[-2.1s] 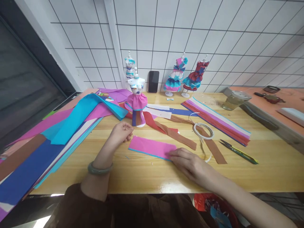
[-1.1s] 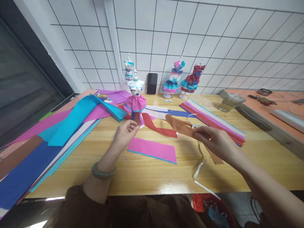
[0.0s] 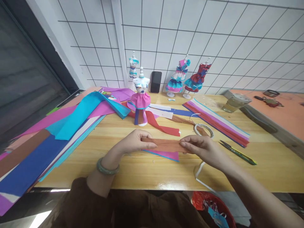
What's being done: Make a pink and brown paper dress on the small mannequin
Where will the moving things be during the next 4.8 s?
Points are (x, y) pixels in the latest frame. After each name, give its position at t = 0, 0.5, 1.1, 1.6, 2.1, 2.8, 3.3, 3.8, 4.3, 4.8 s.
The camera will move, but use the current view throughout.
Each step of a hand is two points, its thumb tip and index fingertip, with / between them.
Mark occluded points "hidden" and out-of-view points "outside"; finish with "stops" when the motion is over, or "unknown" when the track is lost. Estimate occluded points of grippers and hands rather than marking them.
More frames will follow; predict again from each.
brown paper strip: (163, 146) (163, 147) (162, 146) (162, 148) (161, 155) (160, 152) (157, 152) (159, 155) (162, 156) (165, 141)
left hand: (157, 147)/(152, 147) (157, 152)/(150, 150) (154, 147)/(147, 146) (155, 146)/(148, 149) (157, 159)/(153, 160) (161, 157)/(154, 158) (158, 158)/(152, 157) (158, 160)/(153, 159) (154, 159)/(146, 156) (149, 135)/(147, 135)
right hand: (182, 144)/(180, 149) (184, 146)/(183, 143) (183, 149)/(177, 150) (185, 155)/(179, 150) (178, 159)/(170, 157) (169, 156)/(161, 142) (165, 156)/(174, 160) (167, 161)/(171, 164) (180, 161)/(184, 166) (188, 150)/(197, 158)

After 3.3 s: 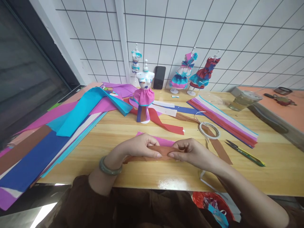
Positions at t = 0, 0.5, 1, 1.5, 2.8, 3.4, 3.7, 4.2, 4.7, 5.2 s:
brown paper strip: (161, 152) (163, 155) (166, 155) (169, 140) (163, 133) (161, 133) (160, 134) stops
left hand: (162, 157)/(155, 156) (161, 159)/(156, 158) (157, 159)/(149, 155) (152, 133)/(150, 133) (143, 127)/(140, 128) (141, 125)/(138, 127) (139, 126)/(138, 128) stops
right hand: (169, 156)/(179, 160) (172, 161)/(176, 164) (185, 162)/(189, 166) (194, 150)/(203, 158) (182, 141)/(185, 144) (182, 139)/(185, 143) (180, 139)/(180, 137) (181, 140)/(178, 133) stops

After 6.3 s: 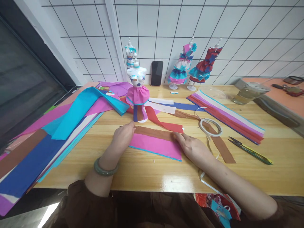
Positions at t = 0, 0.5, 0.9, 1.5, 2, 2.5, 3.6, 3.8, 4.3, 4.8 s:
left hand: (136, 128)/(134, 129) (131, 129)/(135, 121) (128, 129)/(132, 120) (167, 157)/(161, 136) (143, 147)/(138, 131) (140, 143)/(140, 133) (133, 140)/(132, 134) (132, 140)/(132, 133) (132, 141)/(131, 131) (131, 141)/(133, 135)
right hand: (182, 142)/(174, 136) (182, 145)/(165, 137) (180, 145)/(164, 137) (179, 145)/(164, 137) (182, 146)/(164, 137) (183, 146)/(165, 138) (182, 147)/(172, 141) (160, 144)/(152, 135) (149, 142)/(139, 133) (151, 142)/(141, 132)

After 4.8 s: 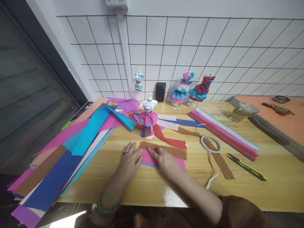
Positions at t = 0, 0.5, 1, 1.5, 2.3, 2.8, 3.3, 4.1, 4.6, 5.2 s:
brown paper strip: (162, 149) (163, 149) (163, 149) (163, 148) (164, 149) (163, 148) (163, 149) (161, 148) (161, 145) (170, 162)
pink paper panel with blue edge: (152, 160) (162, 162) (162, 156) (164, 152) (165, 154) (164, 157) (164, 159) (163, 159) (163, 158) (185, 173)
left hand: (141, 156)/(142, 150) (140, 154)/(140, 147) (144, 157)/(143, 153) (146, 149)/(148, 155) (144, 149)/(147, 149) (142, 151)/(146, 151) (141, 154)/(145, 155) (139, 152)/(144, 150) (138, 145)/(137, 140) (154, 149)/(158, 146)
right hand: (159, 158)/(149, 148) (179, 173)/(174, 159) (183, 164)/(176, 159) (185, 156)/(178, 153) (187, 157)/(180, 146) (184, 155)/(175, 146) (183, 155)/(173, 148) (182, 153)/(170, 149) (183, 153)/(171, 148) (210, 161)/(190, 151)

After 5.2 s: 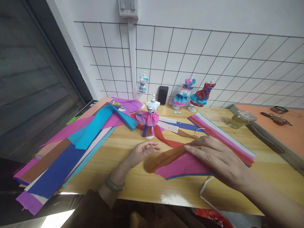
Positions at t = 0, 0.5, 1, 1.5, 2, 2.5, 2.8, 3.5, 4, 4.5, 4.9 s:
brown paper strip: (169, 156) (161, 162) (156, 165) (154, 166) (149, 169) (151, 168) (149, 168) (150, 169) stops
pink paper panel with blue edge: (181, 167) (176, 175) (166, 177) (163, 179) (160, 177) (161, 176) (160, 174) (161, 177) (160, 180) (159, 182) (159, 182)
yellow and black thread snips: (242, 171) (242, 171) (242, 171) (242, 171) (242, 171) (235, 165) (243, 164) (177, 147) (176, 149) (173, 151) (172, 151)
left hand: (154, 147)/(158, 145) (178, 162)/(180, 157) (171, 160)/(173, 159) (169, 153)/(171, 153) (168, 152)/(168, 152) (167, 151)/(168, 149) (166, 149)/(167, 148) (168, 151)/(170, 151) (169, 152)/(170, 153) stops
right hand: (205, 157)/(187, 147) (193, 147)/(189, 133) (176, 151)/(178, 157) (173, 151)/(176, 158) (184, 151)/(182, 151) (241, 173)/(236, 173) (243, 172)/(240, 170) (177, 150)/(177, 155) (177, 152)/(176, 158) (175, 154)/(174, 160) (173, 153)/(172, 161)

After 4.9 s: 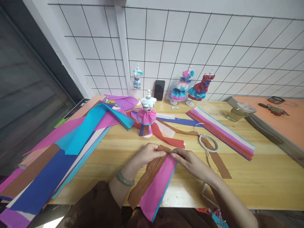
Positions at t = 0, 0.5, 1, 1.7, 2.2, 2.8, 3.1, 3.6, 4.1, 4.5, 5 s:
brown paper strip: (149, 174) (147, 175) (147, 174) (147, 174) (147, 173) (147, 175) (147, 174) (147, 175) (147, 175) (149, 175) (154, 167)
pink paper panel with blue edge: (159, 186) (158, 186) (157, 186) (157, 187) (158, 185) (156, 188) (156, 189) (156, 188) (157, 188) (158, 184) (165, 174)
yellow and black thread snips: (172, 153) (171, 153) (170, 153) (170, 152) (172, 151) (169, 151) (167, 150) (168, 150) (175, 146) (182, 153) (189, 145)
left hand: (168, 154)/(171, 151) (167, 154)/(170, 152) (168, 154)/(170, 152) (168, 154)/(171, 153) (167, 150)/(168, 150) (168, 154)/(170, 152) (168, 154)/(170, 152) (169, 155)/(168, 155) (168, 153)/(168, 154) (165, 149)/(165, 148) (169, 161)/(170, 157)
right hand: (172, 154)/(172, 161) (172, 155)/(172, 162) (171, 154)/(169, 160) (171, 153)/(169, 160) (172, 153)/(171, 160) (169, 153)/(168, 158) (168, 153)/(167, 158) (168, 152)/(169, 159) (176, 146)/(172, 154) (174, 157)/(173, 157) (180, 147)/(181, 148)

